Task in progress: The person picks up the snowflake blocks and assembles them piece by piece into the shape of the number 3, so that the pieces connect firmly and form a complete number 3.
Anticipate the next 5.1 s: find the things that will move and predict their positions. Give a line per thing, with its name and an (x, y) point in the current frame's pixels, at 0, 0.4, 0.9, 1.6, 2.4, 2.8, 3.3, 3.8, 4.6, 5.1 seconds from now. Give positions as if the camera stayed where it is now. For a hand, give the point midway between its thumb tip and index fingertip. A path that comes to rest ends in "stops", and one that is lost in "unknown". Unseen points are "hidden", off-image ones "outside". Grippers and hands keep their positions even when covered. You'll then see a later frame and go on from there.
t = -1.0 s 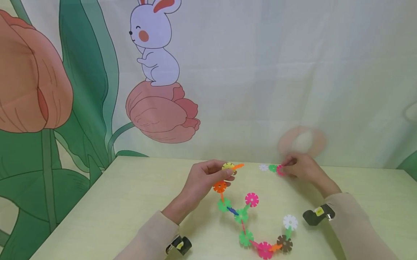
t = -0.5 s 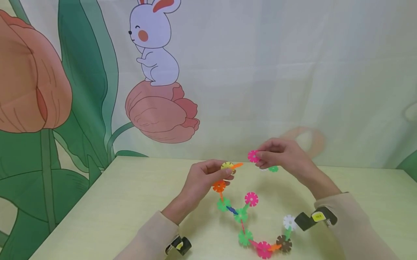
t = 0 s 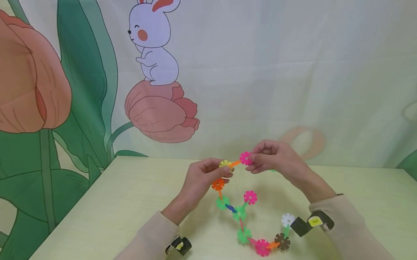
pink snowflake block: (246, 158) (245, 157) (243, 159) (240, 160) (241, 159) (237, 163) stops
green snowflake block: (273, 170) (273, 170) (273, 170) (273, 170) (273, 170) (273, 170) (273, 170) (271, 168) (257, 153) (248, 156)
right hand: (247, 156) (247, 155) (244, 157) (243, 158) (244, 157) (240, 160) (266, 153) (269, 163) (256, 153) (247, 155)

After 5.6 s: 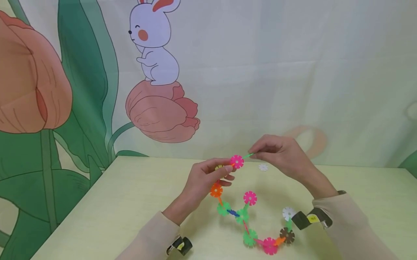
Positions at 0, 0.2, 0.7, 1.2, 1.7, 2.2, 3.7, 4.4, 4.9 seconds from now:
multicolored snowflake block chain: (242, 217) (242, 217) (244, 217) (244, 216) (245, 216) (243, 219) (237, 224) (238, 222) (237, 220)
pink snowflake block: (237, 162) (238, 162) (237, 162) (236, 162) (236, 162) (230, 166) (230, 174) (228, 172) (226, 171)
green snowflake block: (248, 156) (247, 155) (246, 158) (244, 157) (244, 156) (238, 160) (237, 167) (235, 164) (233, 163)
white snowflake block: (263, 167) (263, 167) (263, 167) (263, 167) (263, 167) (263, 167) (250, 155) (242, 159) (241, 159)
right hand: (249, 154) (249, 154) (246, 156) (243, 156) (243, 155) (245, 152) (249, 151) (242, 156) (240, 155)

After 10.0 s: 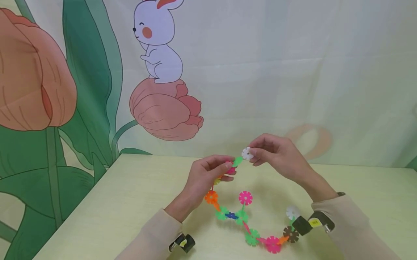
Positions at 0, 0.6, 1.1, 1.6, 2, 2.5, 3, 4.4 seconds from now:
green snowflake block: (238, 161) (238, 162) (236, 162) (236, 161) (238, 162) (238, 162) (240, 164) (253, 156)
white snowflake block: (248, 154) (246, 155) (243, 157) (242, 157) (244, 157) (245, 157) (248, 159) (263, 152)
right hand: (247, 151) (245, 152) (242, 155) (241, 155) (241, 154) (242, 155) (239, 160) (249, 157)

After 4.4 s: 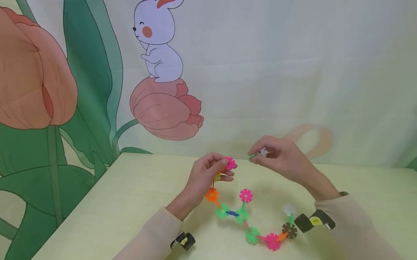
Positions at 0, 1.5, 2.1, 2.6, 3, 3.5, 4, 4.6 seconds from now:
multicolored snowflake block chain: (242, 215) (249, 210) (246, 205) (248, 193) (247, 192) (256, 191) (267, 194) (269, 190)
pink snowflake block: (230, 163) (227, 162) (222, 160) (222, 157) (218, 162) (232, 173) (237, 169) (239, 168)
green snowflake block: (252, 155) (237, 162) (232, 159) (233, 157) (227, 162) (231, 169) (235, 168) (236, 175)
white snowflake block: (263, 152) (248, 159) (241, 159) (241, 155) (235, 161) (233, 172) (233, 172) (235, 179)
left hand: (227, 159) (224, 158) (222, 157) (223, 156) (224, 158) (231, 166) (234, 166) (241, 161)
right hand: (249, 157) (235, 160) (259, 162) (283, 180) (284, 184) (285, 219) (269, 232) (269, 199)

